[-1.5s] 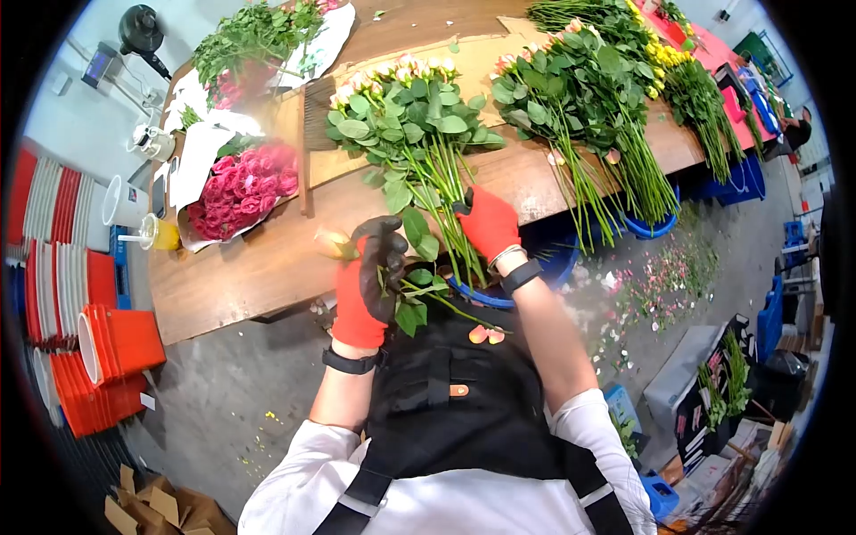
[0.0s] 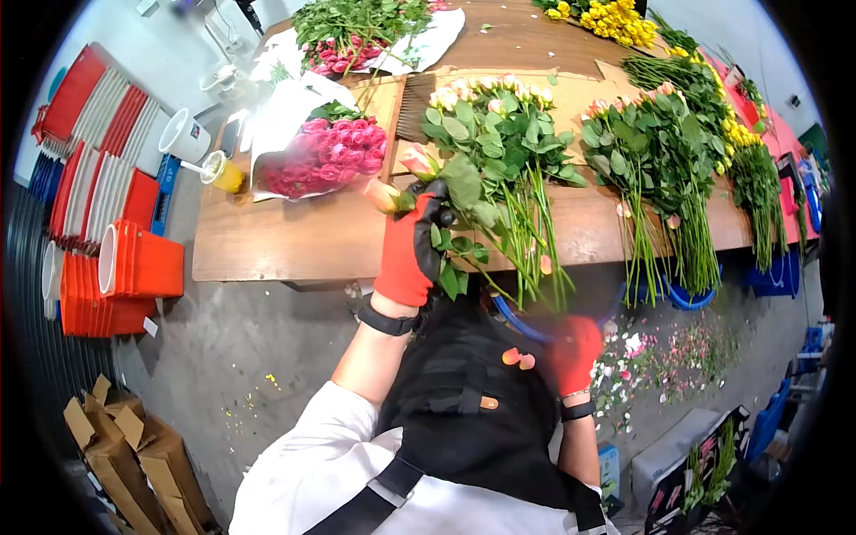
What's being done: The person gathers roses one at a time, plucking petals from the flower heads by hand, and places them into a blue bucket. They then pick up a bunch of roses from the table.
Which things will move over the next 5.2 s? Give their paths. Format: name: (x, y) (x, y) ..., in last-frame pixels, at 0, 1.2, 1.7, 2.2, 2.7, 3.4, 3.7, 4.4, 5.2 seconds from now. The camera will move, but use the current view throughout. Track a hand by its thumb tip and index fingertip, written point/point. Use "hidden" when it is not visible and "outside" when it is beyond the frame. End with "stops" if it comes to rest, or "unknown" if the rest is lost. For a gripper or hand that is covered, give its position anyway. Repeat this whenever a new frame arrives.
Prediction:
bunch of peach roses: (448, 221) (528, 312) (522, 285) (515, 272) (470, 274) (454, 244) (444, 232) (514, 278) (531, 289)
long-stemmed peach rose: hidden hidden hidden hidden hidden (561, 158) (519, 190) (536, 271) (548, 282)
left hand: (434, 189)/(445, 188) (529, 298)/(547, 278) (530, 291)/(529, 270) (509, 261)/(513, 242) (468, 252)/(472, 243) (459, 199)/(469, 185) (460, 206)/(461, 171) (518, 273)/(526, 249) (538, 288)/(548, 260)
right hand: (557, 332)/(566, 317) (613, 268)/(599, 264) (560, 290)/(588, 261) (632, 272)/(604, 268) (564, 251)/(577, 239) (587, 289)/(594, 278) (570, 326)/(578, 311) (589, 292)/(605, 251) (607, 275)/(605, 250)

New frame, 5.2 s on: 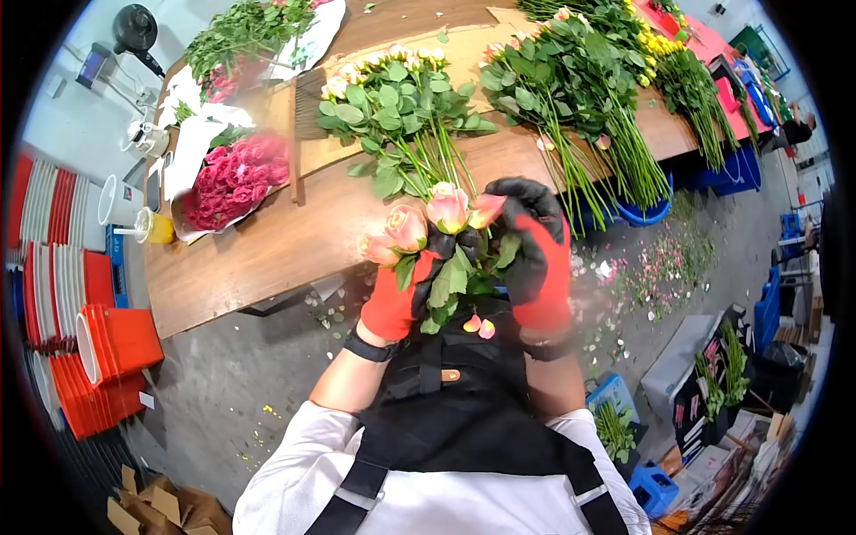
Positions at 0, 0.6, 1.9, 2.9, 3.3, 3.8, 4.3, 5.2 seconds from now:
bunch of peach roses: (439, 250) (443, 259) (361, 248) (359, 210) (397, 225) (429, 240) stops
left hand: (443, 247)/(451, 215) (411, 240)/(448, 221) (349, 225)/(346, 202) (359, 210)/(347, 176) (395, 223)/(401, 203) (434, 239)/(435, 204) (440, 244)/(437, 216) (447, 238)/(436, 197)
right hand: (514, 212)/(506, 187) (480, 234)/(496, 208) (455, 207)/(466, 188) (484, 300)/(485, 276) (503, 268)/(510, 249) (460, 224)/(478, 184) (560, 222)/(520, 199) (489, 231)/(508, 188)

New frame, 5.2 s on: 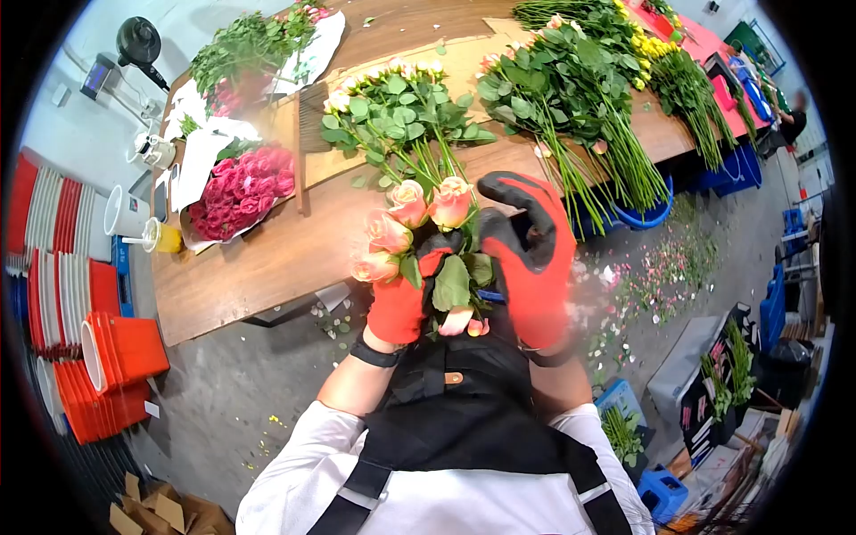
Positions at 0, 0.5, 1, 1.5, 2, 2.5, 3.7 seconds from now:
bunch of peach roses: (431, 247) (429, 247) (359, 237) (398, 188) (571, 97) (541, 102) (541, 102)
left hand: (445, 242)/(434, 204) (439, 241)/(436, 214) (345, 212)/(332, 177) (341, 198)/(323, 157) (338, 225)/(357, 211) (379, 230)/(388, 215) (441, 256)/(440, 232)
right hand: (483, 233)/(499, 192) (520, 215)/(522, 209) (441, 311)/(471, 229) (519, 293)/(517, 257) (588, 176)/(603, 159) (459, 205)/(468, 181) (470, 269)/(485, 221)

